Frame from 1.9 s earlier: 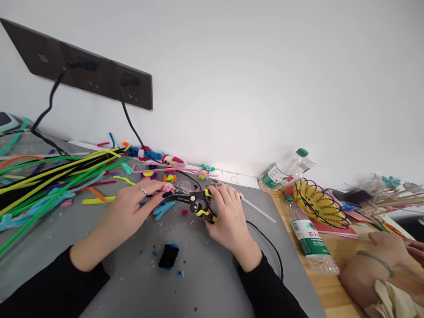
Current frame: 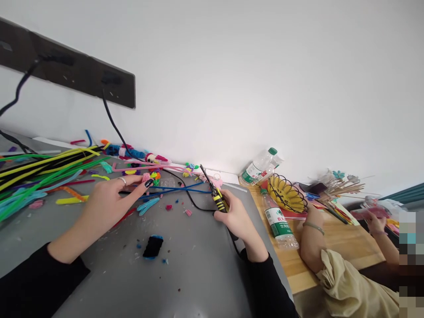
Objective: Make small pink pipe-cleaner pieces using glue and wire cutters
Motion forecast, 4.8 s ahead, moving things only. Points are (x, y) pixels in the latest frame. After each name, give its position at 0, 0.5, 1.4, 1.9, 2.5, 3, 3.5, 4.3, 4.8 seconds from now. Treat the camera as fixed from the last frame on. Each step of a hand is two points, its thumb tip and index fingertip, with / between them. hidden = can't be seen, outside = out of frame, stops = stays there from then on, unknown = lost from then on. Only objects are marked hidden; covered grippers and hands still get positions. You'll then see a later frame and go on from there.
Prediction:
black and yellow wire cutters: (217, 194) (225, 185) (223, 185) (222, 185) (212, 198) stops
small folded pink pipe-cleaner piece: (146, 178) (145, 176) (142, 173) (142, 172) (143, 174) (144, 175) (140, 170) (159, 193) (163, 195)
left hand: (146, 183)/(147, 180) (145, 182)/(147, 180) (141, 179)/(147, 176) (141, 179)/(147, 174) (149, 180)/(150, 175) (155, 180)/(156, 181) (148, 173)/(151, 177) (160, 193)/(163, 197) (161, 195)/(163, 195)
right hand: (217, 213)/(212, 197) (224, 199)/(223, 187) unknown

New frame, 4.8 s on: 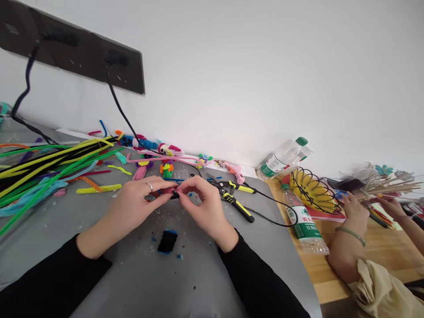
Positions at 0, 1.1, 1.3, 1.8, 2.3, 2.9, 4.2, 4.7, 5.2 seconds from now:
left hand: (174, 189)/(177, 189) (170, 188)/(174, 185) stops
right hand: (179, 193)/(177, 193) (180, 189)/(174, 190) (179, 192)/(172, 189) (181, 192)/(172, 190) (188, 187)/(185, 181) (184, 191)/(178, 193) stops

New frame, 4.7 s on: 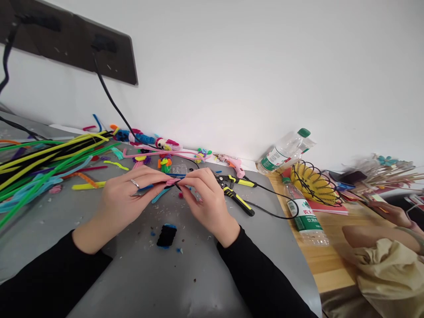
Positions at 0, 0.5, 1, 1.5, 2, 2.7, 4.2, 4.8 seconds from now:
pink hot glue gun: (235, 163) (235, 163) (235, 163) (235, 163) (235, 163) hidden (248, 147) (209, 165)
small folded pink pipe-cleaner piece: (173, 182) (173, 182) (170, 174) (175, 177) (177, 183) (176, 178) (174, 173) (170, 170)
left hand: (165, 177)/(173, 182) (166, 180)/(172, 183) (165, 178)/(163, 171) (170, 181)/(167, 175) (170, 181)/(170, 183) (162, 177)/(166, 179) (161, 178)/(162, 175) (159, 175)/(162, 170)
right hand: (182, 184)/(176, 187) (183, 184)/(175, 188) (198, 170)/(191, 169) (185, 180)/(186, 174) (181, 184)/(172, 183) (223, 163)/(220, 152) (239, 157)/(248, 161) (209, 176)/(216, 178)

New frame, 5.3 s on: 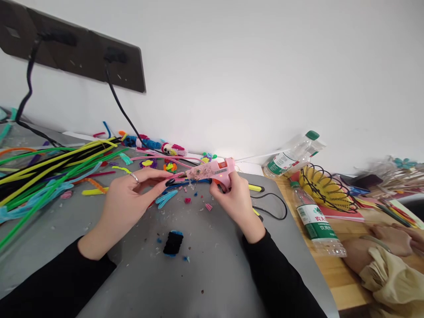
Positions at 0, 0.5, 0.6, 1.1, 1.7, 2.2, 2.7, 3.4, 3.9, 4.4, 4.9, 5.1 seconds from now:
pink hot glue gun: (214, 170) (214, 171) (214, 170) (216, 170) (219, 169) (221, 169) (238, 166) (241, 170) stops
small folded pink pipe-cleaner piece: (178, 177) (178, 177) (178, 176) (177, 177) (177, 176) (174, 172) (178, 178) (186, 188) (187, 191) stops
left hand: (167, 181)/(172, 179) (167, 180)/(172, 177) (167, 180)/(171, 177) (167, 180)/(171, 178) (165, 179)/(169, 176) (161, 176)/(165, 173) (163, 179)/(170, 178) (175, 185)/(180, 188) (176, 189)/(183, 192) (175, 190)/(183, 188) (176, 190)/(183, 192) (175, 189)/(183, 193)
right hand: (215, 182)/(218, 184) (216, 183)/(222, 187) (217, 183)/(223, 187) (218, 183)/(220, 184) (220, 183)/(227, 186) (222, 181)/(229, 184) (234, 173)/(241, 173) (189, 195)/(191, 180) (192, 192)/(189, 192) stops

